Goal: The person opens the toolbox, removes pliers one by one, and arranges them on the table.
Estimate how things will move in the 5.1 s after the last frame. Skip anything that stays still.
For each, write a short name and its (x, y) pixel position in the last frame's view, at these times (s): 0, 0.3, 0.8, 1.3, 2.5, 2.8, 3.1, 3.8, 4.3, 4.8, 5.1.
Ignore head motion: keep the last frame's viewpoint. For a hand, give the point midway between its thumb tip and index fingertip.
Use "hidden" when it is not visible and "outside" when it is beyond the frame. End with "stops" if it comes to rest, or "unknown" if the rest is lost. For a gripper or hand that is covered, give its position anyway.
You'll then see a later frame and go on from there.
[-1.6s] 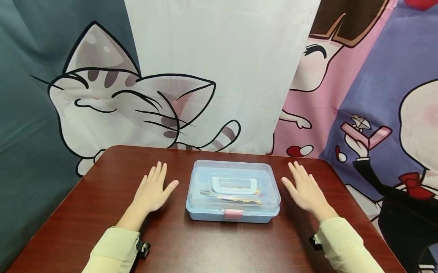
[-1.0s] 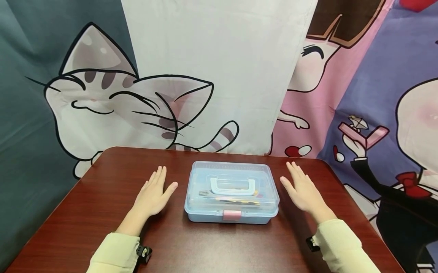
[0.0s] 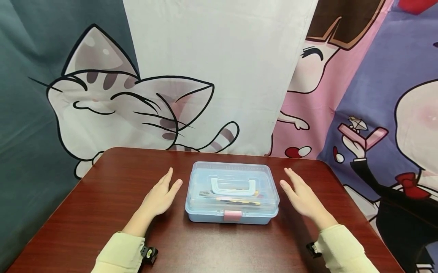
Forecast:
left hand: (175, 174) (176, 175) (182, 175) (186, 176) (192, 180) stops
right hand: (284, 176) (283, 177) (282, 179) (280, 181) (277, 182) (275, 183) (274, 183) (264, 191) (255, 204) (249, 216) (246, 220)

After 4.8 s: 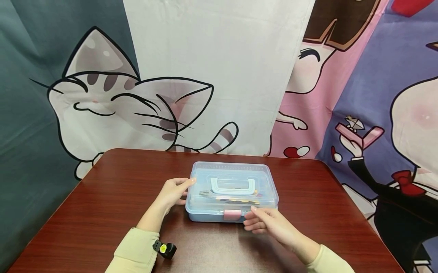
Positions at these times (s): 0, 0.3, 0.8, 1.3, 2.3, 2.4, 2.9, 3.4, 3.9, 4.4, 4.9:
right hand: (248, 215) (245, 219) (242, 219) (240, 219) (237, 218) (237, 219) (237, 220) (238, 220) (237, 223) stops

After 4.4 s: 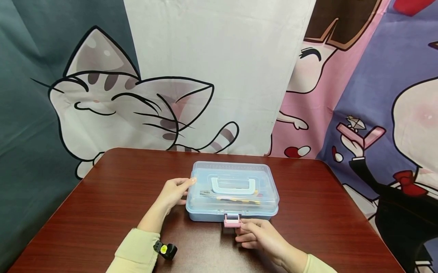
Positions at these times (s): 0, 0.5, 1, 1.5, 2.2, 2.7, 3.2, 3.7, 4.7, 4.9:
left hand: (192, 180) (192, 180) (192, 180) (192, 180) (192, 180) (192, 180) (191, 179) (192, 178) (194, 191) (194, 193)
right hand: (240, 225) (240, 225) (240, 224) (240, 224) (241, 224) (241, 224) (243, 224) (252, 213) (270, 193) (270, 195)

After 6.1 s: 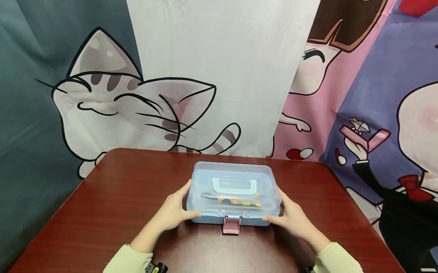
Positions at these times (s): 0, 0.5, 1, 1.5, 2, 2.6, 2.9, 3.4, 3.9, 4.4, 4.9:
blue plastic toolbox with clear lid: (234, 193) (235, 192) (234, 191) (234, 190) (234, 190) (234, 187) (234, 186) (233, 184) stops
left hand: (195, 197) (196, 191) (196, 185) (195, 179) (197, 174) (198, 161) (198, 157) (198, 151) (199, 146) (200, 143) (194, 145)
right hand: (268, 201) (271, 198) (274, 192) (275, 186) (277, 182) (276, 171) (277, 167) (278, 161) (278, 160) (276, 159) (275, 155)

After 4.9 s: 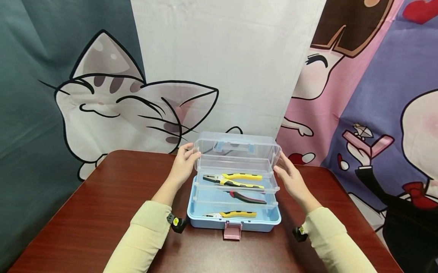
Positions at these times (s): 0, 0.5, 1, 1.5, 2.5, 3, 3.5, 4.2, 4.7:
left hand: (196, 148) (195, 147) (194, 153) (193, 158) (192, 158) (193, 159) (194, 160) (194, 162) (194, 166)
right hand: (277, 159) (276, 158) (276, 158) (276, 159) (274, 159) (273, 159) (271, 160) (267, 165) (267, 165)

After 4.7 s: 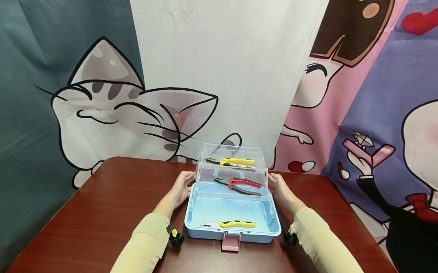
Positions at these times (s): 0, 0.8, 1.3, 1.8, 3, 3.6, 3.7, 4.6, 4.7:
left hand: (192, 173) (193, 177) (192, 191) (193, 197) stops
right hand: (267, 173) (267, 174) (271, 172) (270, 169) (260, 169) (255, 168) (254, 167) (245, 168) (244, 168)

